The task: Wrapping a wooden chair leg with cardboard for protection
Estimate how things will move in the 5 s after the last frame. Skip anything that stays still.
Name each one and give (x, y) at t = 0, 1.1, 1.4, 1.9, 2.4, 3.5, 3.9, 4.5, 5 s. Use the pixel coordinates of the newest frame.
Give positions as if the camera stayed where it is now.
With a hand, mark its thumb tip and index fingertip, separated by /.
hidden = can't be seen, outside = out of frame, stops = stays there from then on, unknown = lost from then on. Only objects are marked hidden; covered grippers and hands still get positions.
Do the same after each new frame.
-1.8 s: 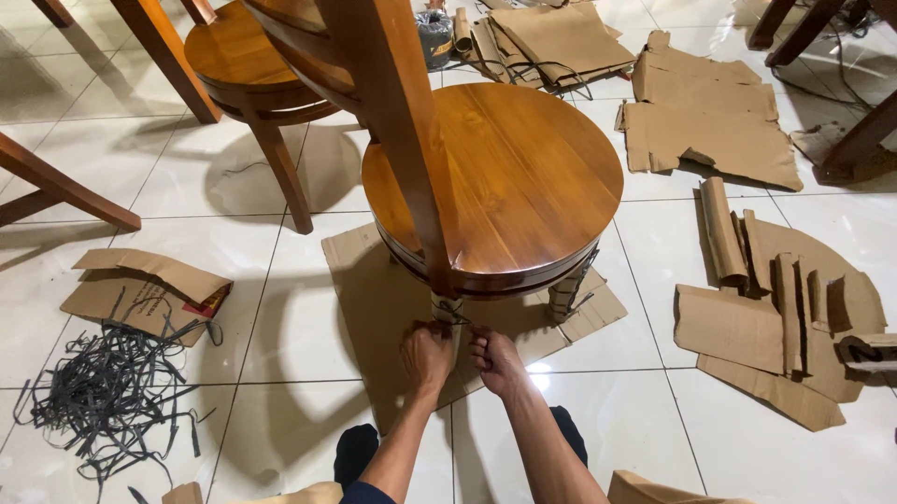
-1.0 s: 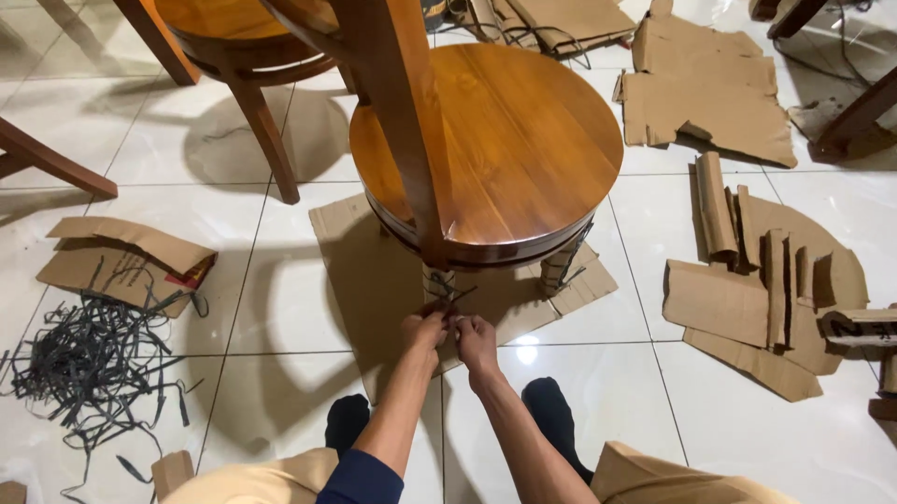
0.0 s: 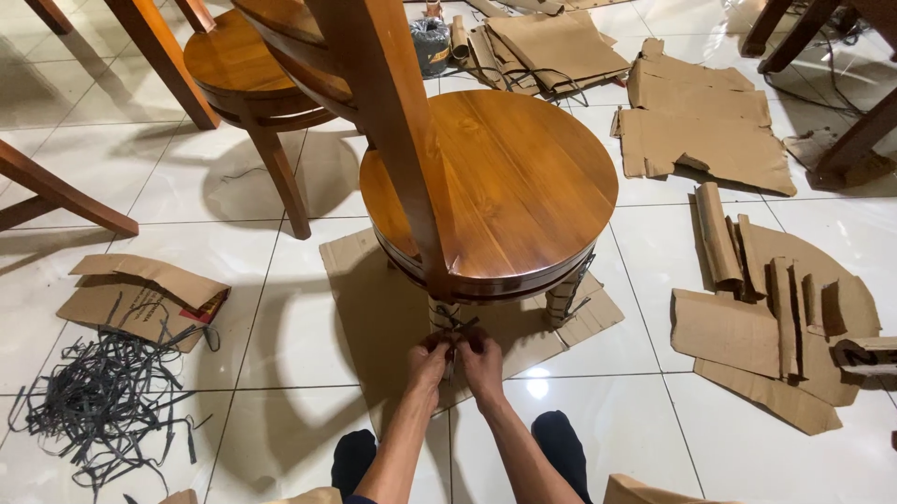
left hand: (452, 342)/(449, 353) (447, 343)/(450, 346) (448, 345)/(450, 343) (444, 348)/(444, 343) (446, 346)/(442, 343) (437, 345)/(438, 343) (439, 351)/(442, 346) (443, 349)/(443, 348) (434, 346)/(441, 351)
right hand: (453, 339)/(461, 342) (454, 348)/(463, 352) (457, 337)/(465, 356) (449, 337)/(455, 352) (450, 345)/(458, 345) (446, 349)/(456, 346) (458, 349)/(447, 345) (456, 345)/(459, 359) (477, 344)/(474, 343)

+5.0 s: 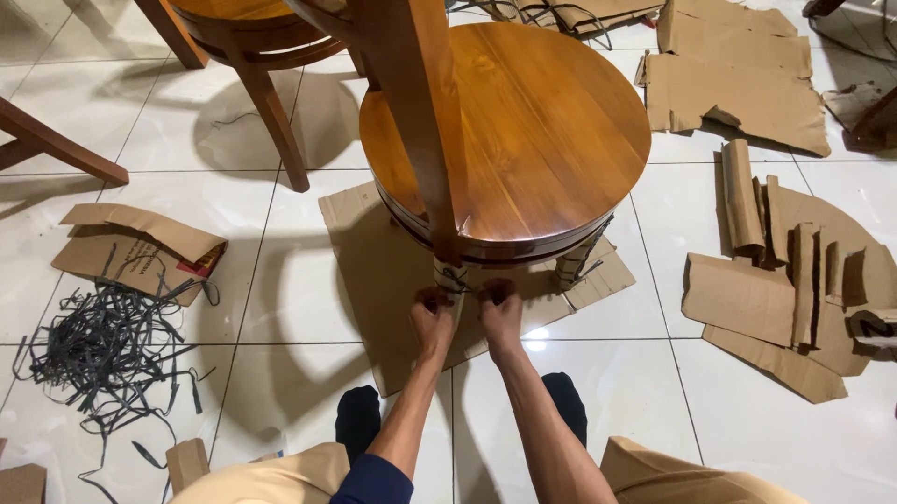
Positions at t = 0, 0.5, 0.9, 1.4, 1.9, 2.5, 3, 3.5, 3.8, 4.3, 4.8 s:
black plastic tie strip: hidden hidden hidden hidden hidden hidden hidden (273, 412) (298, 414) (462, 326) (597, 281)
left hand: (439, 304)/(446, 309) (444, 329)/(439, 327) (461, 366)/(464, 358) outside outside outside (244, 422)/(222, 420) (284, 432)/(280, 432) (271, 431)/(256, 435) (410, 310)/(403, 324) (408, 315)/(402, 307)
right hand: (484, 303)/(481, 302) (510, 328)/(507, 338) (493, 381)/(488, 385) outside outside outside unknown

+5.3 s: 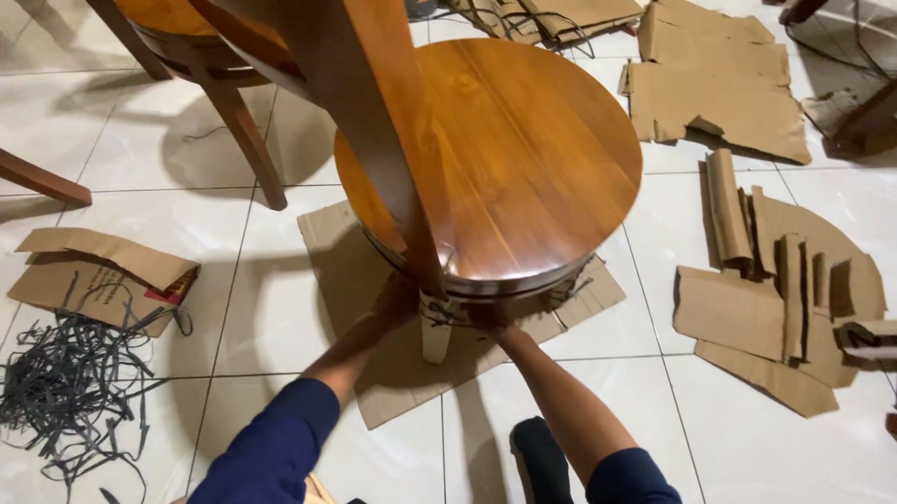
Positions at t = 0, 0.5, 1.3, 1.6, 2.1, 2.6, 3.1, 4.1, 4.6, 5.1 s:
black plastic tie strip: (513, 291) (458, 301) (445, 330) (455, 339) (450, 363) (442, 353) (449, 340) (447, 344) (449, 342) (448, 336)
left hand: (429, 301)/(420, 280) (426, 291)/(419, 295) (418, 319)/(420, 314) (422, 354)/(427, 352) (455, 384)/(455, 383) (451, 389)/(455, 392) (440, 346)/(440, 344) (441, 356)/(444, 352) (430, 338)/(436, 334) (427, 339)/(433, 336)
right hand: (487, 307)/(484, 299) (463, 302)/(462, 302) (463, 339)/(452, 338) (465, 351)/(457, 344) (462, 352)/(453, 350) (459, 342)/(448, 341) (460, 343)/(450, 350) (458, 351)/(454, 348) (464, 349)/(456, 345) (467, 346)/(460, 338)

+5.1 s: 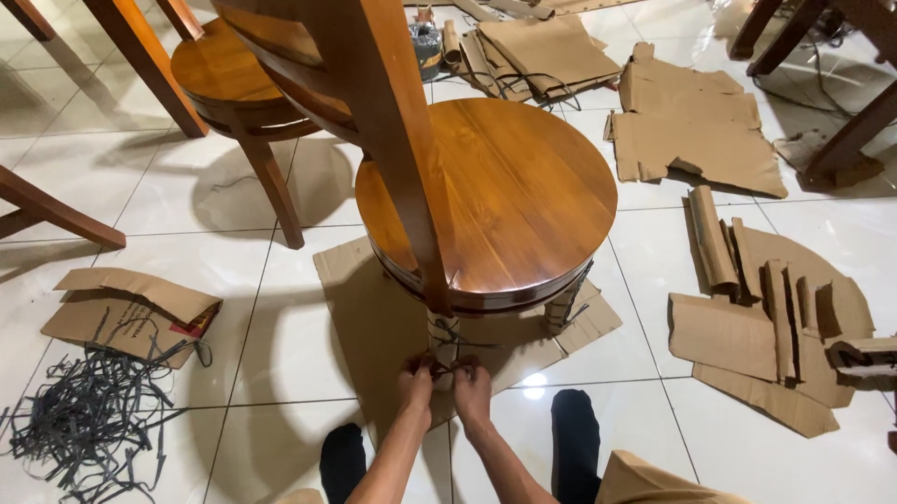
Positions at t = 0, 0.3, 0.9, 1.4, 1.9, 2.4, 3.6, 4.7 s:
left hand: (424, 373)/(430, 370) (429, 373)/(435, 376) (445, 379)/(451, 379) (442, 392)/(448, 389) (433, 387)/(438, 394) (425, 374)/(436, 385) (430, 383)/(435, 382) (430, 385)/(432, 386)
right hand: (459, 374)/(453, 368) (457, 378)/(451, 373) (454, 375)/(451, 369) (453, 377)/(452, 376) (447, 382)/(449, 380) (446, 378)/(446, 375) (444, 379)/(445, 378) (450, 384)/(444, 387)

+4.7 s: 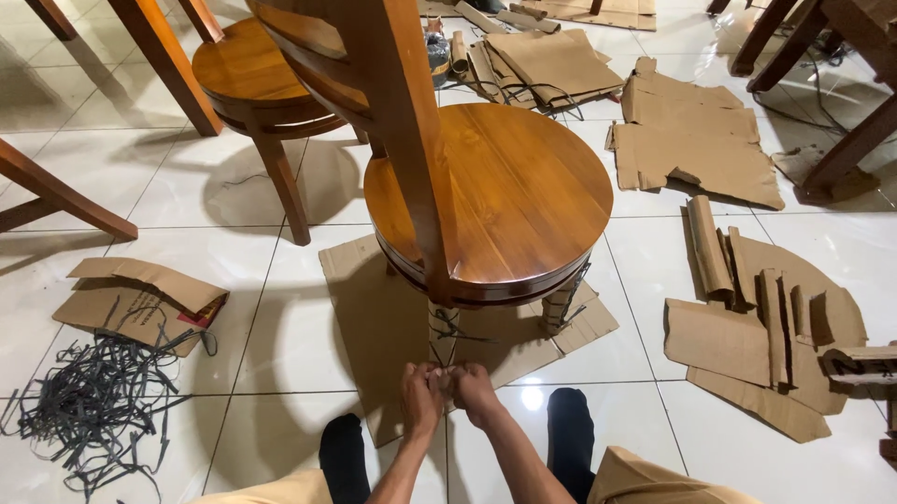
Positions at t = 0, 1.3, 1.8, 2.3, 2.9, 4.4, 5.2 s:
right hand: (453, 372)/(447, 376) (464, 372)/(471, 383) (467, 353)/(456, 356) (466, 349)/(458, 359) (457, 372)/(449, 385) (461, 366)/(452, 362) (469, 364)/(468, 361)

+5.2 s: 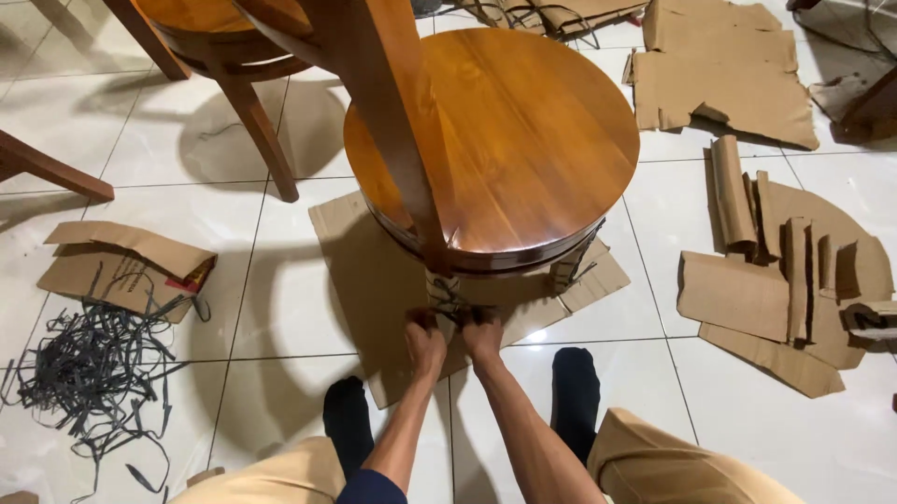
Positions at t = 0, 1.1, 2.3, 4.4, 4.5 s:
left hand: (428, 331)/(427, 329) (383, 437)/(393, 433) outside outside outside
right hand: (471, 324)/(469, 319) (490, 403)/(483, 410) outside (376, 411)/(364, 408) (376, 410)/(366, 410)

